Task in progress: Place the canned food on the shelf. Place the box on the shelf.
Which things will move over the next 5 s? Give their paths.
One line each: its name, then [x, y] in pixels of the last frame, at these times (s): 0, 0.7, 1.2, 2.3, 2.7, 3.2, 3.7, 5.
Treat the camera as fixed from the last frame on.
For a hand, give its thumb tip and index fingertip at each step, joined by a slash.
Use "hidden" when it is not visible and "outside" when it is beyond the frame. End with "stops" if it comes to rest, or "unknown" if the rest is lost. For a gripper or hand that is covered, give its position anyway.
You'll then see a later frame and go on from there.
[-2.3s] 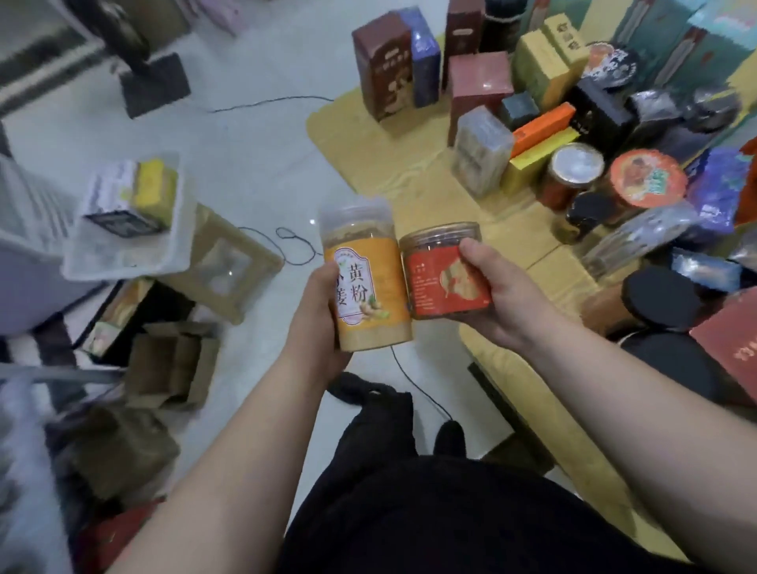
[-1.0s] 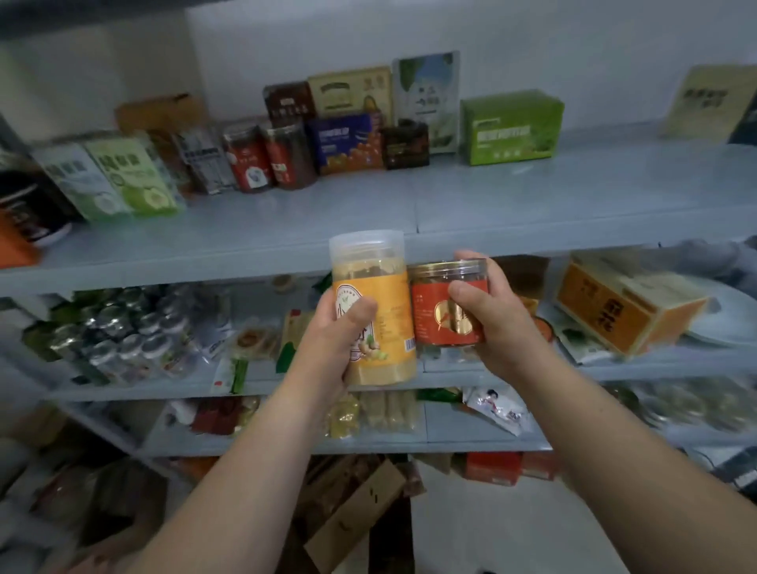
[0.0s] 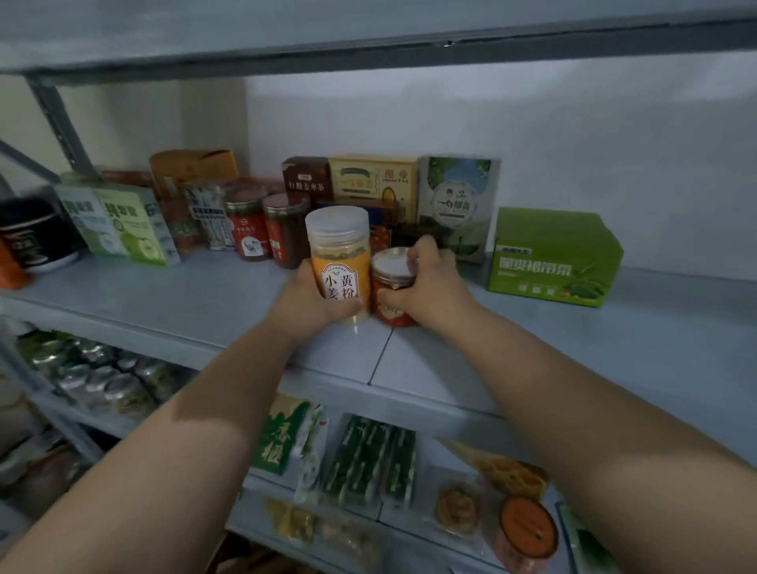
tall yellow ginger powder jar: [341, 263] [343, 232] [340, 229] [333, 232] stops
short red-label jar: [396, 288] [380, 259] stops
left hand: [366, 306]/[331, 268] [339, 272]/[315, 259] [337, 267]/[312, 228] [414, 359]/[431, 284] outside unknown
right hand: [379, 294]/[409, 258] [369, 275]/[390, 235] [375, 277]/[389, 235] [421, 366]/[469, 310] unknown

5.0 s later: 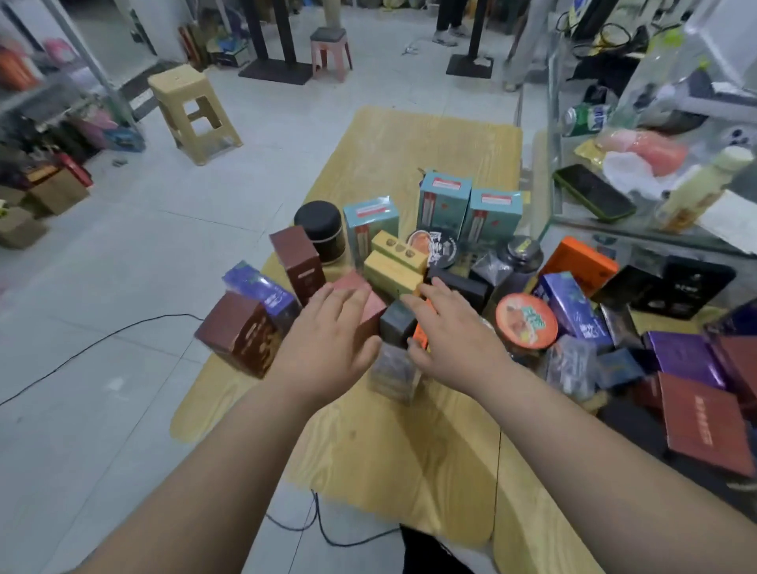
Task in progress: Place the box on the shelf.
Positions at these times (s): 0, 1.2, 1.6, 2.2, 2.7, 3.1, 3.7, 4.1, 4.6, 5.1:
teal illustrated tea box: [371, 225] [369, 167] [264, 219] outside hidden hidden hidden hidden hidden hidden
teal illustrated tea box: [442, 204] [423, 159] [354, 193] outside hidden hidden hidden hidden hidden hidden
left hand: [377, 332]/[361, 289] [363, 181]/[347, 140] [235, 180]/[200, 152] outside unknown
right hand: [411, 339]/[405, 294] [431, 174]/[433, 130] [358, 165]/[368, 108] outside unknown

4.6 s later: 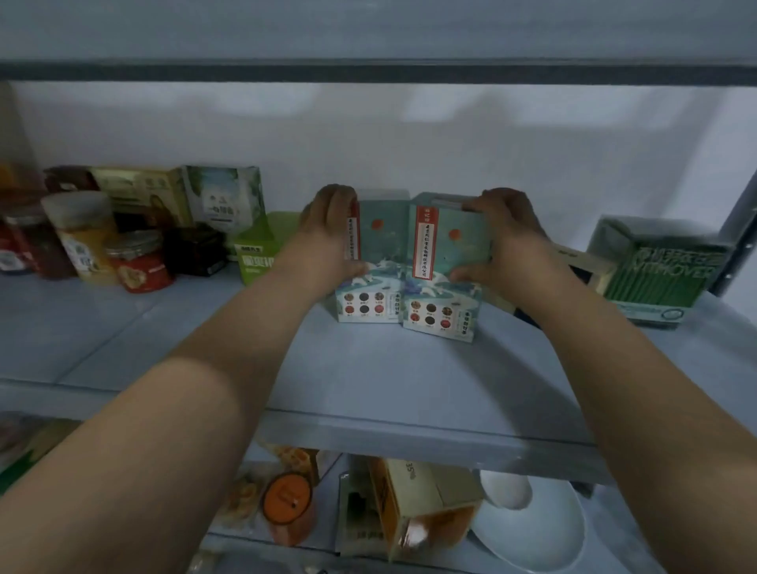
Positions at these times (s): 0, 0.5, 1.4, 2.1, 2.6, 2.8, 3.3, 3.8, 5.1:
teal illustrated tea box: [373, 258] [366, 231] [369, 220] stops
teal illustrated tea box: [446, 266] [427, 238] [425, 223] stops
beige and navy biscuit box: [582, 275] [582, 275] [582, 275] [582, 275] [518, 273] [511, 266] [511, 254] stops
dark green Vitmover box: [656, 272] [656, 272] [656, 272] [656, 272] [656, 272] [656, 272] [656, 272] [656, 272] [618, 247]
left hand: [363, 275]/[345, 196] [360, 239]/[346, 180] [360, 225]/[352, 175] [372, 207]/[364, 154] [433, 290]/[453, 247] [459, 295]/[469, 256] [471, 305]/[477, 255] [476, 319]/[488, 268] [549, 329]/[542, 282]
right hand: [453, 281]/[467, 208] [435, 245]/[447, 188] [441, 238]/[449, 173] [441, 235]/[460, 179] [543, 306]/[551, 257] [536, 299]/[537, 253] [533, 256]/[528, 220] [532, 269]/[530, 226] [604, 268]/[608, 214]

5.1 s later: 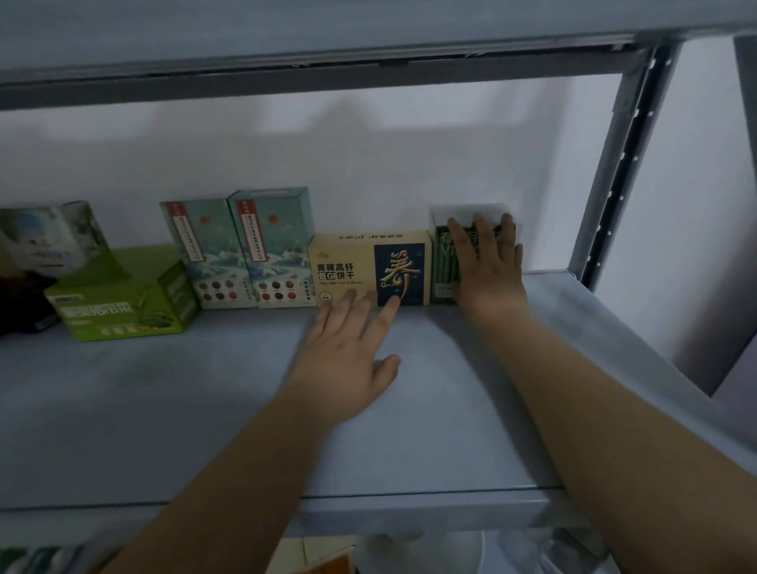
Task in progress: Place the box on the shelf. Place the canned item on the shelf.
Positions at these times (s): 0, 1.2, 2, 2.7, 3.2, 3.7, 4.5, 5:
dark green Vitmover box: [471, 251] [459, 263] stops
left hand: [392, 353]/[388, 300] [375, 427]/[386, 345] unknown
right hand: [466, 273]/[457, 217] [432, 445]/[469, 362] unknown

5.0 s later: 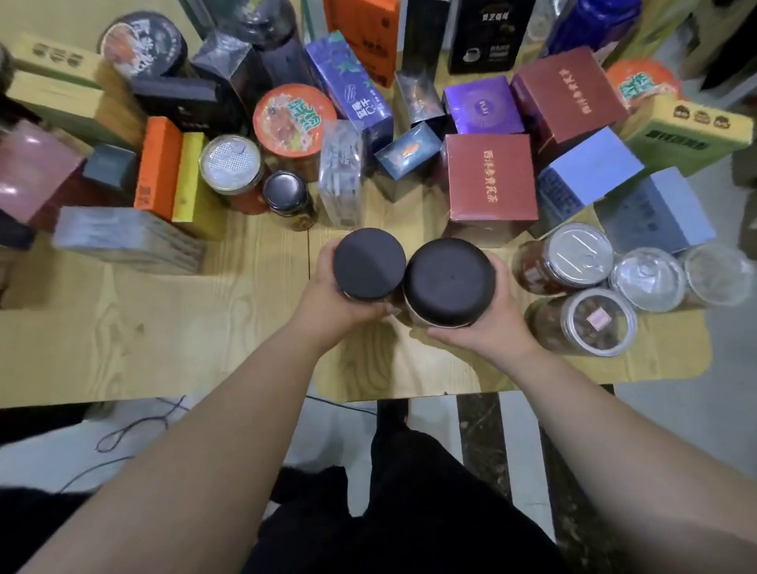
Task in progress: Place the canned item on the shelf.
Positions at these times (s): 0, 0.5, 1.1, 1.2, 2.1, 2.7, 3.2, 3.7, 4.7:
orange-red can with black lid: [368, 267] [207, 417] outside outside hidden hidden hidden hidden hidden
black and white tub: [448, 284] [289, 382] outside outside hidden hidden hidden hidden hidden
left hand: [392, 305]/[353, 243] [153, 406]/[213, 374] outside outside unknown
right hand: [430, 335]/[473, 257] [296, 378]/[306, 320] outside outside unknown

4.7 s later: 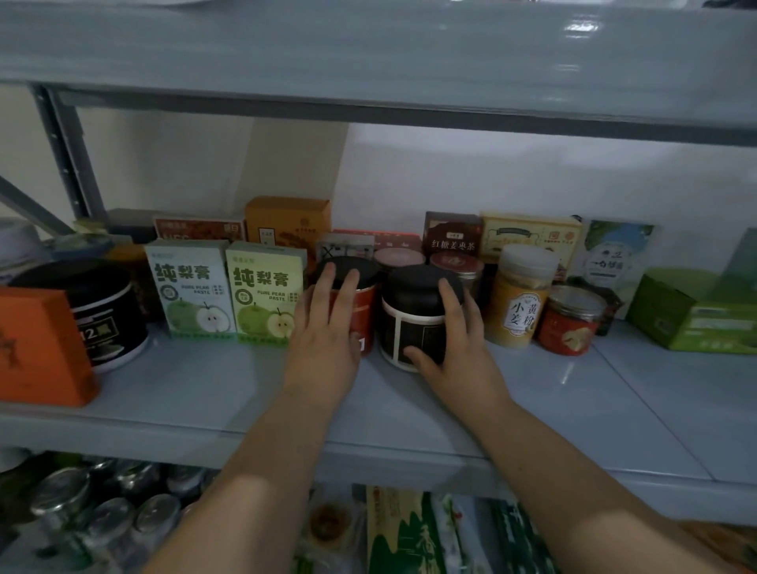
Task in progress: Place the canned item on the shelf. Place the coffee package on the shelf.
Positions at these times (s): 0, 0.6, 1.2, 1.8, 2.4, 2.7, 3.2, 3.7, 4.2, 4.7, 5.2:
left hand: [350, 338]/[348, 271] [353, 334]/[342, 273] outside unknown
right hand: [407, 348]/[446, 277] [413, 353]/[449, 280] outside unknown

